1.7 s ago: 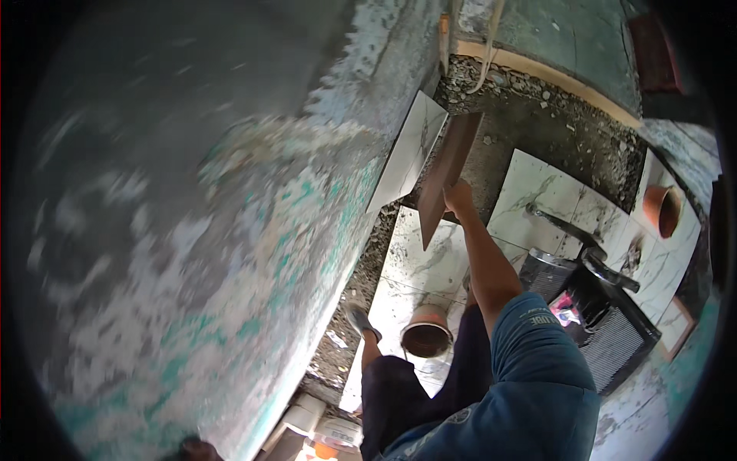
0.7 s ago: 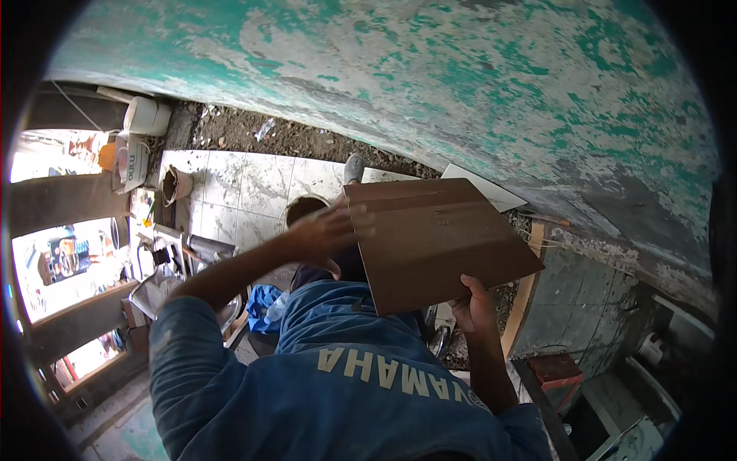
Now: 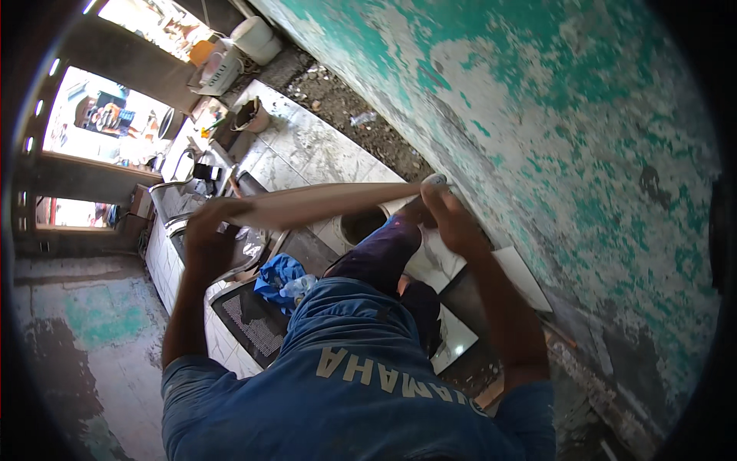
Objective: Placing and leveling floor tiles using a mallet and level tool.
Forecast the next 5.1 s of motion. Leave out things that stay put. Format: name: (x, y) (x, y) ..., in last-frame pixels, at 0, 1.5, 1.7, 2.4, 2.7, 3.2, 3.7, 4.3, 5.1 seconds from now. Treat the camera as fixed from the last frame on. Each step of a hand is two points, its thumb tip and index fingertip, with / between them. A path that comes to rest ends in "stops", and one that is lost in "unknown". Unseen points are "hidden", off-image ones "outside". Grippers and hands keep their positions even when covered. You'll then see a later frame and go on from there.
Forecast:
white marble-pattern floor tile: (322, 204) (208, 48) (210, 35) (238, 65) (259, 62) (285, 68) stops
left hand: (243, 220)/(246, 208) (200, 61)/(199, 63) (200, 46)/(200, 48) (207, 75)/(209, 77) (239, 78)/(239, 81) (271, 89)/(272, 93) (277, 93)/(280, 96) (278, 87)/(276, 90) (278, 86)/(276, 89)
right hand: (421, 191)/(421, 187) (322, 52)/(327, 47) (290, 45)/(293, 47) (274, 42)/(281, 48) (283, 37)/(293, 41) (298, 44)/(308, 45) (305, 48)/(315, 50) stops

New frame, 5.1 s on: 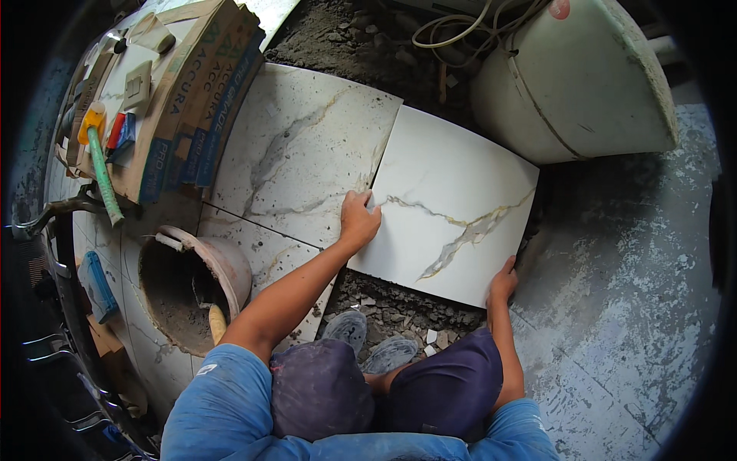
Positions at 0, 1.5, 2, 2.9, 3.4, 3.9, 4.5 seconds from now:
left hand: (377, 208)/(370, 194) (360, 274)/(368, 223) (362, 269)/(365, 225) (383, 153)/(406, 109) (393, 224)/(380, 181) (389, 226)/(373, 184) unknown
right hand: (512, 256)/(502, 267) (499, 260)/(498, 269) (498, 261)/(497, 266) (497, 261)/(497, 268) (493, 242)/(521, 230) (466, 207)/(503, 191) (441, 195)/(473, 173)

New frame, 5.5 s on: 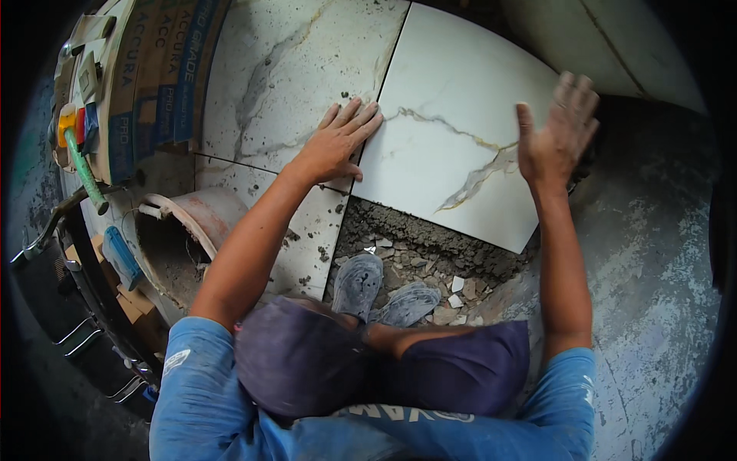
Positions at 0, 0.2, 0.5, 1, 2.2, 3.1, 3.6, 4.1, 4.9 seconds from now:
white marble-pattern floor tile: (466, 129) (474, 136) (477, 129) stops
orange rubber mallet with green handle: (78, 159) (78, 159) (78, 159) (78, 159) (31, 189) (552, 190) (568, 153) (564, 152) (518, 205)
left hand: (355, 176)/(381, 116) (360, 180)/(390, 121) (354, 192)/(381, 121) unknown
right hand: (504, 108)/(557, 78) (474, 151)/(519, 130) (493, 173)/(546, 158) (482, 191)/(526, 172) (581, 173)/(579, 154) (538, 202)/(547, 207) (557, 165)/(565, 170) (548, 171)/(558, 172) (505, 224)/(515, 223)

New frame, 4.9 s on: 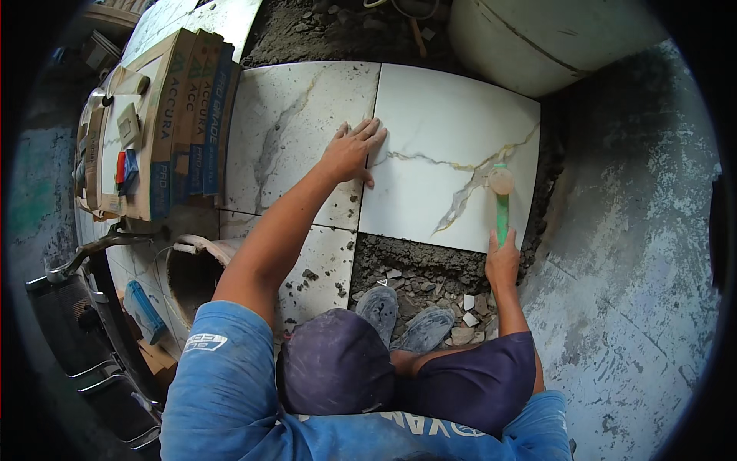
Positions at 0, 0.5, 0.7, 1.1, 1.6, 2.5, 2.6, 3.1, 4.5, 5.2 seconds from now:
orange rubber mallet with green handle: (502, 214) (511, 209) (507, 178) (482, 187) (512, 196) (514, 168) (512, 171) (530, 177) (537, 148) (513, 199)
left hand: (367, 188)/(385, 131) (407, 198)/(390, 149) (391, 216)/(374, 156) (392, 218)/(377, 155) (366, 197)/(379, 149) (404, 170)/(407, 100) stops
right hand: (495, 235)/(505, 232) (506, 224)/(513, 222) (503, 191)/(507, 196) (478, 189)/(476, 197) (507, 198)/(506, 207) (506, 176)/(498, 183) (507, 176)/(501, 182) (522, 183)/(519, 191) (529, 175)/(540, 170) (501, 231)/(511, 231)

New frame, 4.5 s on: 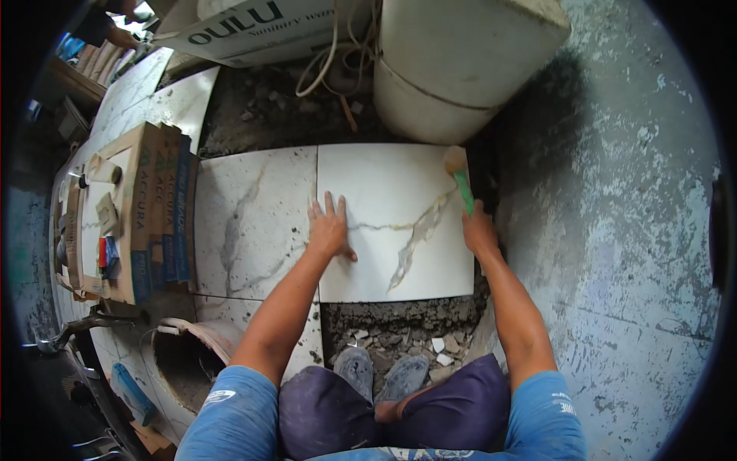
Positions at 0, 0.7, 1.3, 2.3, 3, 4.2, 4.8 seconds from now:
orange rubber mallet with green handle: (464, 188) (452, 241) (445, 284) (416, 238) (422, 254) (431, 244) (429, 224)
right hand: (464, 213)/(475, 206) (449, 272)/(459, 269) (441, 306)/(452, 304) (438, 257)/(446, 249) (436, 277)/(445, 274) (439, 275)/(452, 270) (445, 251)/(455, 245)

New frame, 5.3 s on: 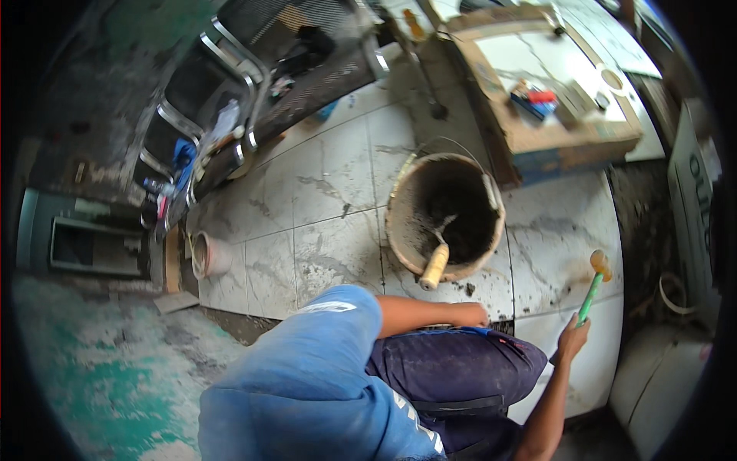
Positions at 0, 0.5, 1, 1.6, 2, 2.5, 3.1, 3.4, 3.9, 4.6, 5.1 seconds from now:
orange rubber mallet with green handle: (591, 294) (546, 263) stops
pale green spirit level: hidden hidden hidden (229, 155) (240, 154) (304, 96) (596, 367) (562, 381) (580, 359) (584, 366) (577, 359)
left hand: (481, 330)/(478, 330) (312, 255)/(309, 254) (290, 257)/(279, 255) (299, 250)/(281, 253) (301, 257)/(283, 260) (293, 260)/(277, 262) (361, 258)/(340, 238) (358, 253)/(337, 231) (393, 287)/(394, 264) (461, 314)/(469, 299) (546, 305)/(555, 294)
right hand: (576, 314)/(583, 316) (536, 270)/(550, 269) (613, 285)/(623, 282) (279, 76)/(281, 68) (211, 186)/(210, 178) (212, 86)/(207, 81) (612, 360)/(609, 354) (569, 383)/(579, 374) (575, 378)/(591, 371) (573, 388)/(587, 389) (573, 387)/(580, 387)

